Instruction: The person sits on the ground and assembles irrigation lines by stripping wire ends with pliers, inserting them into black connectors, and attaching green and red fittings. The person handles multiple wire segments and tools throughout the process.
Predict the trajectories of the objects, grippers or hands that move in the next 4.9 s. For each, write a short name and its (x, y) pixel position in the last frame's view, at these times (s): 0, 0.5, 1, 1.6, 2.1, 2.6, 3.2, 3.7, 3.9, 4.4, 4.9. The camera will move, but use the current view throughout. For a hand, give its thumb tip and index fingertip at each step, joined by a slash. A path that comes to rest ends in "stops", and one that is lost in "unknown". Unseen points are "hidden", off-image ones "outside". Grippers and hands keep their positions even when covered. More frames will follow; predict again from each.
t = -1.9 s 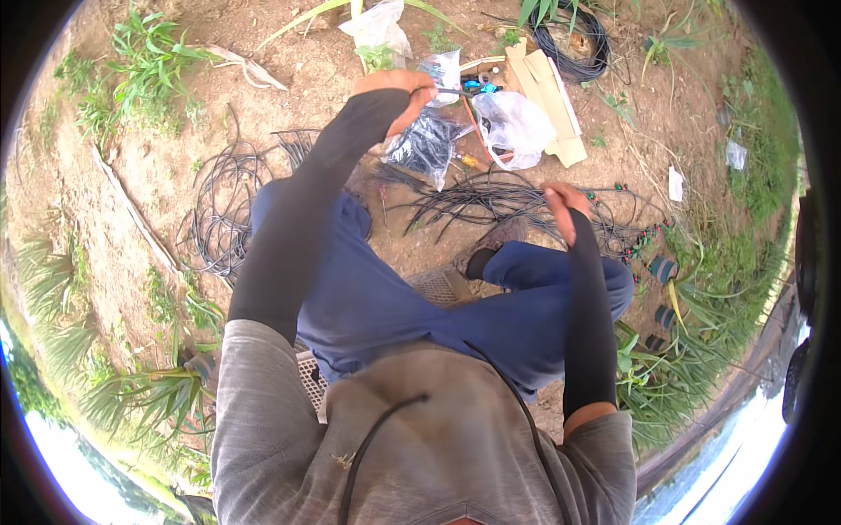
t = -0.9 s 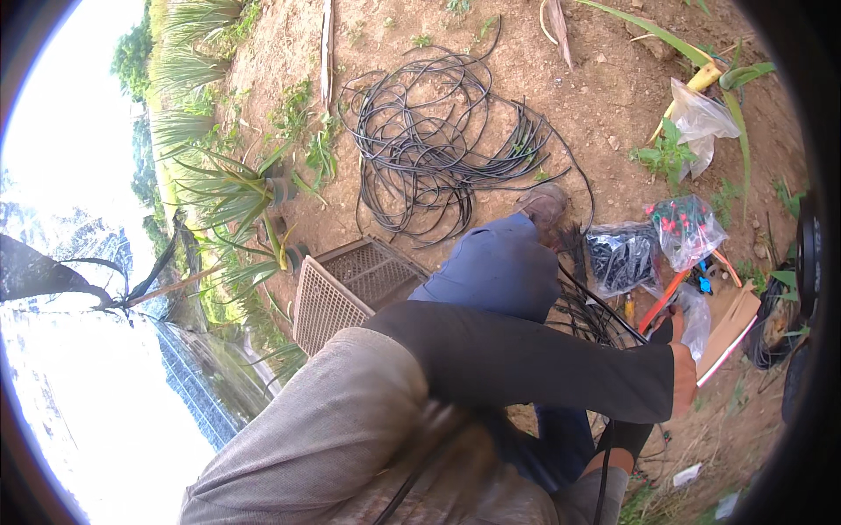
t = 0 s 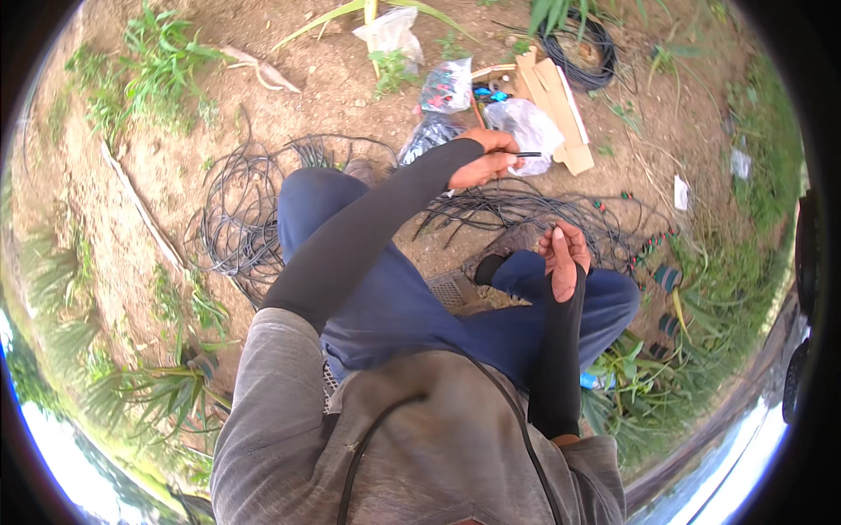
long black irrigation tube: (527, 155) (507, 256) (496, 278) (490, 288) (482, 313) (481, 313) (449, 257) (445, 239) (447, 233) (469, 225) (486, 237)
small black barbed connector: hidden (533, 270) (508, 286) (500, 294) (488, 314) (490, 316) hidden hidden hidden hidden hidden
yellow and black pliers: hidden hidden hidden hidden hidden hidden hidden (507, 282) (507, 282) (512, 276) (652, 328)
left hand: (512, 160)/(517, 167) (503, 264)/(509, 263) (490, 282)/(494, 286) (485, 293)/(491, 291) (465, 312)/(484, 309) (470, 318)/(478, 308) (445, 264)/(445, 264) (446, 245)/(440, 245) (450, 237)/(442, 239) (470, 229)/(464, 235) (482, 241)/(483, 246)
right hand: (558, 233)/(558, 223) (540, 279)/(542, 270) (514, 294)/(515, 284) (508, 300)/(509, 296) (495, 316)/(495, 318) (498, 333)/(502, 313) (536, 325)/(534, 324) (495, 299)/(500, 294) (500, 295)/(499, 296) (501, 282)/(498, 281) (635, 348)/(633, 339)

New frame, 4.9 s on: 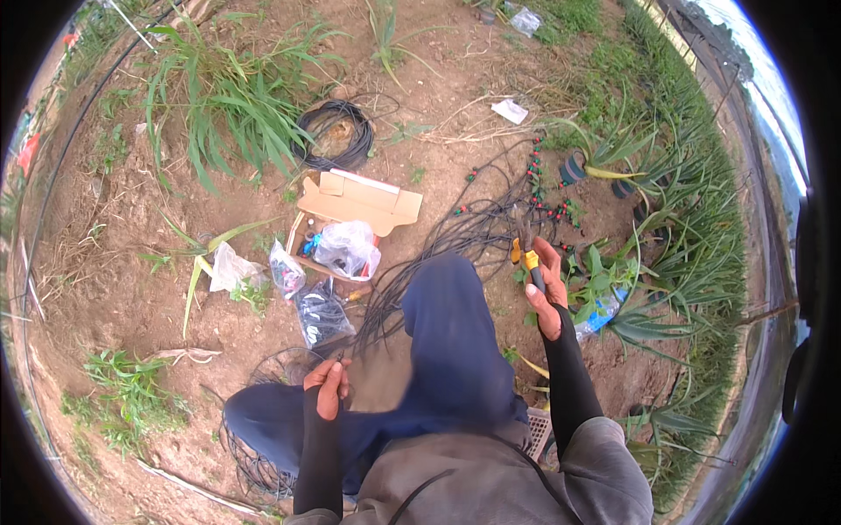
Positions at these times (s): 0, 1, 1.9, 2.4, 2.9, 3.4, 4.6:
long black irrigation tube: (340, 358) (338, 398) (361, 411) (362, 413) (383, 432) (382, 427) (379, 414)
small black barbed connector: hidden (341, 391) (363, 407) (364, 409) (393, 423) (391, 419) (392, 404)
yellow and black pliers: (528, 257) (395, 403) (401, 420) (401, 422) (427, 433) (426, 433) (424, 424)
left hand: (337, 365)/(348, 364) (335, 410)/(348, 403) (357, 420)/(363, 417) (362, 421)/(359, 414) (377, 437)/(395, 437) (377, 432)/(389, 433) (381, 417)/(370, 411)
right hand: (528, 291)/(527, 285) (402, 426)/(389, 401) (407, 438)/(399, 421) (407, 438)/(396, 409) (439, 446)/(409, 425) stops

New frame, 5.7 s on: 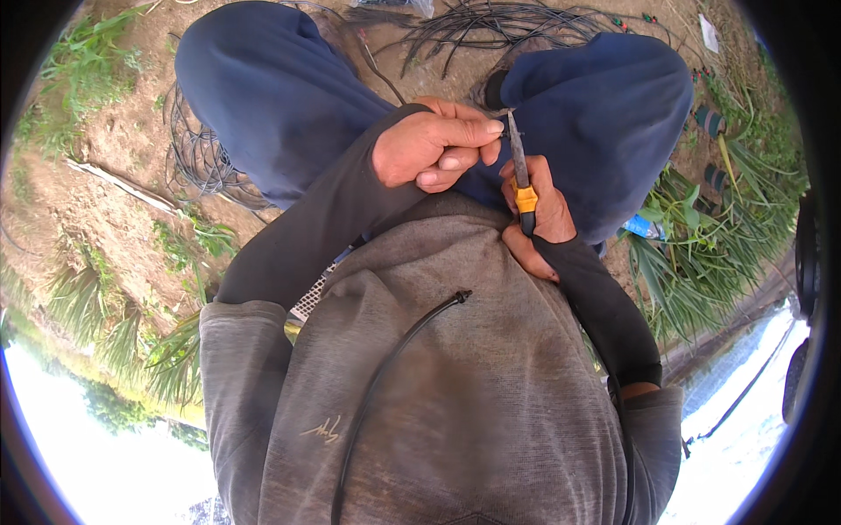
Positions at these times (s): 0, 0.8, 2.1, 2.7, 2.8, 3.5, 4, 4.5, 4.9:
long black irrigation tube: (390, 87) (443, 180) (380, 68) (386, 54) (390, 61) (537, 0) outside outside outside
small black barbed connector: (509, 133) (511, 152) (520, 116) (542, 95) (552, 136) hidden hidden hidden hidden
yellow and black pliers: (524, 196) (530, 208) (529, 184) (561, 177) (589, 162) (727, 191) (681, 108) hidden hidden
left hand: (494, 121)/(488, 159) (499, 150)/(502, 190) (515, 127)/(498, 124) (537, 108)/(516, 125) (541, 132)/(519, 142) outside unknown
right hand: (519, 222)/(509, 174) (522, 231)/(513, 185) (517, 223)/(509, 173) (534, 202)/(541, 147) (553, 170)/(574, 133) (732, 179)/(736, 173) (682, 98)/(686, 101) (603, 64)/(602, 63) (603, 21)/(586, 20)

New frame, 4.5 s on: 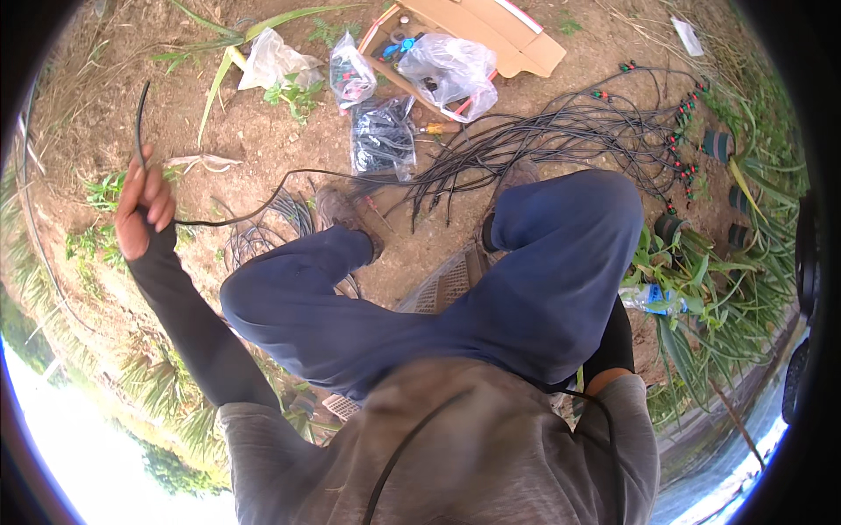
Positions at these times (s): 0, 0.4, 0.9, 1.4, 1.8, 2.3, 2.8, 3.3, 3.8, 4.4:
long black irrigation tube: (282, 181) (281, 161) (272, 81) (251, 82) (267, 74) (272, 78) (284, 71) (373, 192) (422, 321) (426, 337)
black clip fitting: hidden hidden hidden hidden hidden hidden (435, 154) (455, 179) (464, 313) (443, 342)
left hand: (134, 176)/(148, 147) (264, 96)/(283, 98) (264, 94)/(274, 98) (252, 93)/(262, 95) (258, 97)/(265, 96) (260, 104)/(272, 105) (263, 101)/(287, 97) (360, 218)/(386, 201) (418, 336)/(432, 315) (415, 347)/(421, 331)
right hand: (584, 164)/(583, 163) (555, 150)/(542, 150) (421, 168)/(416, 162) (418, 170)/(421, 163) (415, 164)/(420, 166) (415, 167)/(421, 165) (443, 153)/(436, 139) (471, 192)/(469, 171) (470, 328)/(469, 311) (450, 353)/(453, 348)

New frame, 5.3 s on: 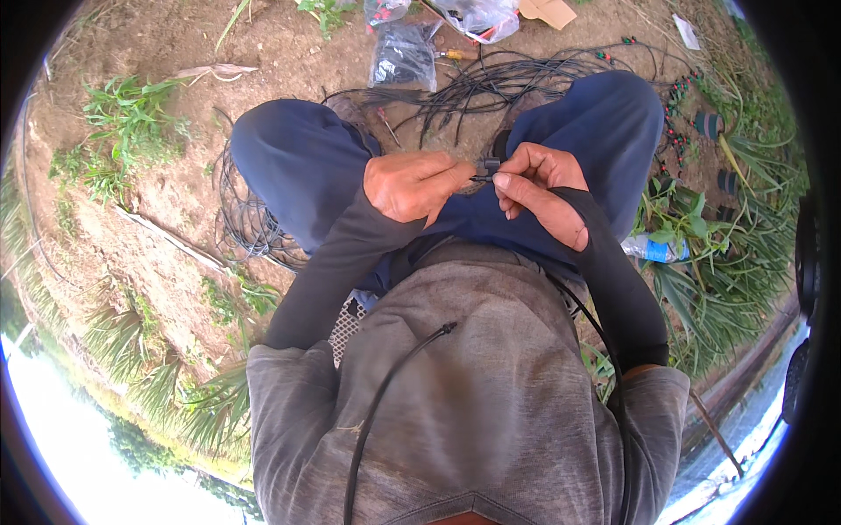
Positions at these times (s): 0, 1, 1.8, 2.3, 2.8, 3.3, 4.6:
long black irrigation tube: (476, 179) (388, 152) (406, 196) (405, 192) (404, 196) (409, 203) (412, 197)
black clip fitting: (491, 169) (498, 200) (492, 278) (494, 271) (489, 276) stops
left hand: (449, 185)/(466, 172) (483, 190)/(475, 224) (478, 282)/(472, 273) (468, 270)/(469, 258) (474, 277)/(463, 272) (477, 270)/(472, 287) (466, 271)/(469, 258)
right hand: (499, 181)/(503, 183) (507, 206)/(497, 177) (496, 278)/(507, 272) (493, 258)/(508, 275) (492, 275)/(501, 275) (495, 278)/(502, 270) (485, 260)/(498, 281)

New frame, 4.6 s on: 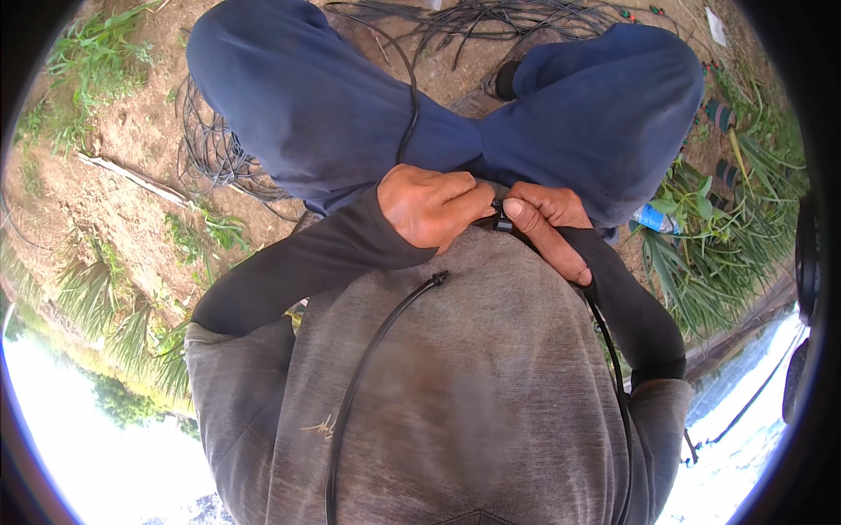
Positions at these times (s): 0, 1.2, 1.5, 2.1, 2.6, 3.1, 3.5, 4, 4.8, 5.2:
long black irrigation tube: (415, 112) (550, 65) (540, 80) (390, 78) (395, 109) (395, 115) (397, 115) (380, 14) hidden hidden
black clip fitting: (501, 217) (666, 17) (654, 17) (533, 178) (502, 221) (496, 235) (499, 237) (481, 70) hidden hidden
left hand: (476, 211)/(484, 195) outside/(640, 23) outside/(631, 10) (506, 188)/(511, 172) (483, 227)/(476, 226) (475, 233)/(463, 231) (470, 235)/(483, 218) (458, 79)/(453, 71) unknown
right hand: (504, 201)/(513, 227) (678, 12)/outside (672, 9)/(647, 2) (550, 185)/(560, 171) (515, 225)/(523, 213) (505, 241)/(517, 233) (499, 240)/(511, 247) (732, 282)/(713, 277) unknown

